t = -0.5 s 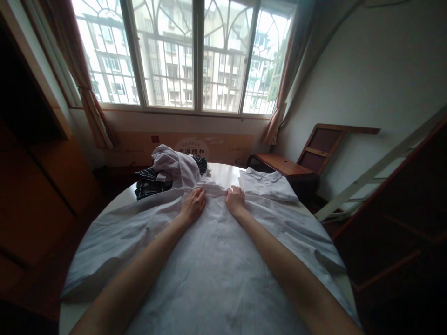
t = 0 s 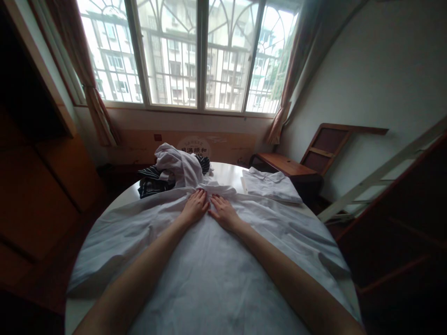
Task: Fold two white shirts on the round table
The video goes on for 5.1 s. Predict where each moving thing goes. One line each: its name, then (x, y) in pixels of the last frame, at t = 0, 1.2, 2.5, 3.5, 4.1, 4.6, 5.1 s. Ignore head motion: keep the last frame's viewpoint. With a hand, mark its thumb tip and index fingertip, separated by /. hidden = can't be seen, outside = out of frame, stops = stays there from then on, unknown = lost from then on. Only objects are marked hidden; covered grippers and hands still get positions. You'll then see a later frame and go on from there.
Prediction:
white long-sleeved shirt: (211, 258) (215, 263) (216, 260) (216, 261) (217, 263) stops
left hand: (208, 203)/(207, 194) (203, 203)/(204, 203) (203, 203)/(204, 203) (203, 203)/(204, 203) (203, 204)/(204, 203) (202, 203)/(204, 203) (186, 215)/(186, 204)
right hand: (208, 211)/(209, 199) (240, 216)/(246, 207) (259, 202)/(263, 198) (262, 209)/(257, 204) (247, 207)/(260, 201) (254, 210)/(255, 203) (255, 211)/(255, 203)

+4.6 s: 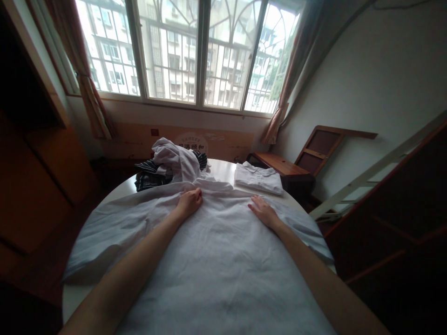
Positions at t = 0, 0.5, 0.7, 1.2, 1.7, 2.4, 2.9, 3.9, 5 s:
left hand: (199, 198)/(201, 197) (184, 208)/(184, 198) (166, 207)/(163, 195) (136, 204)/(138, 197) (119, 193)/(116, 195) (157, 191)/(157, 188) (154, 179)/(154, 181) (161, 188)/(161, 188) (181, 196)/(172, 188)

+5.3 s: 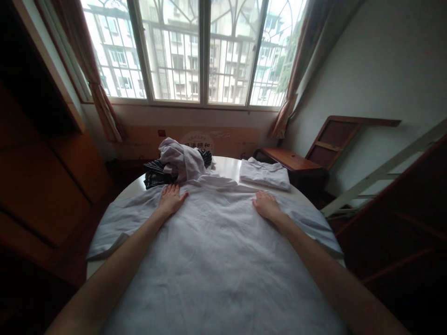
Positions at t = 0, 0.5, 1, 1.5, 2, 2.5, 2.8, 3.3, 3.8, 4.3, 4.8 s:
left hand: (186, 193)/(178, 186) (202, 196)/(199, 186) (217, 218)/(220, 204) (224, 222)/(224, 209) (215, 213)/(215, 202) (190, 194)/(181, 187) (190, 194)/(190, 185) (199, 189)/(196, 189) (216, 201)/(219, 203) (214, 201)/(218, 192) (212, 197)/(209, 187)
right hand: (254, 200)/(256, 196) (244, 196)/(241, 188) (222, 216)/(218, 205) (231, 208)/(226, 201) (222, 214)/(223, 202) (243, 200)/(249, 193) (247, 199)/(246, 192) (234, 190)/(240, 190) (218, 201)/(216, 200) (218, 201)/(215, 192) (217, 200)/(219, 189)

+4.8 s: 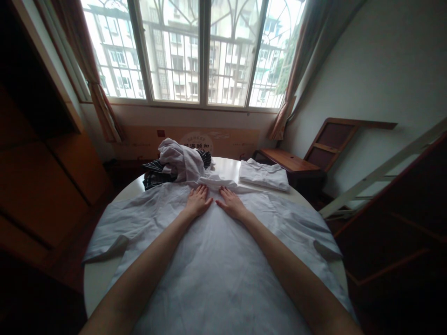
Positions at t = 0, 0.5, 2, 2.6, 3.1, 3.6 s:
left hand: (212, 198)/(208, 188) (208, 195)/(201, 186) (199, 196)/(195, 186) (215, 219)/(219, 207) (195, 231)/(197, 216) (164, 230)/(165, 215)
right hand: (216, 201)/(219, 190) (223, 196)/(229, 188) (241, 195)/(248, 190) (220, 216)/(215, 203) (233, 234)/(234, 215) (270, 232)/(272, 217)

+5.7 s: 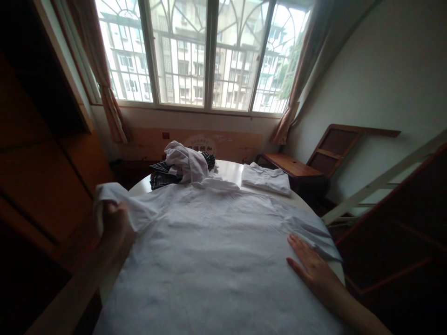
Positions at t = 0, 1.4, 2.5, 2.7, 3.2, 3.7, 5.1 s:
white long-sleeved shirt: (215, 253) (214, 254) (219, 263) (218, 262) (217, 261) (217, 259) (201, 251)
left hand: (127, 203)/(135, 207) (143, 237)/(161, 218) (146, 238)/(160, 222) (149, 239)/(161, 226) (147, 238)/(159, 225) (143, 241)/(145, 239) (140, 231)/(143, 234)
right hand: (287, 259)/(284, 240) (276, 206)/(275, 205) (361, 326)/(349, 326) (338, 304)/(331, 295) (338, 301)/(349, 314) (259, 227)/(260, 229) (178, 183)/(179, 183)

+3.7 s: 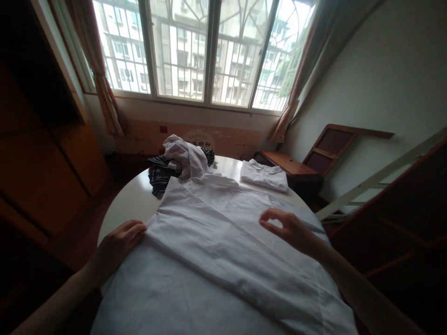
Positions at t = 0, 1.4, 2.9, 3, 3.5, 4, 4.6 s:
white long-sleeved shirt: (217, 253) (201, 245) (217, 255) (218, 257) (216, 258) (214, 257) (214, 253)
left hand: (143, 235)/(145, 233) (139, 225)/(143, 228) (168, 199)/(172, 195) (170, 200)/(172, 193) (173, 202)/(170, 190) (172, 201)/(171, 192) (173, 179)/(170, 182)
right hand: (260, 222)/(260, 225) (178, 178)/(179, 178) (246, 242)/(250, 243) (263, 259)/(271, 262) (307, 297)/(320, 313) (303, 299)/(313, 308) (304, 295)/(292, 272)

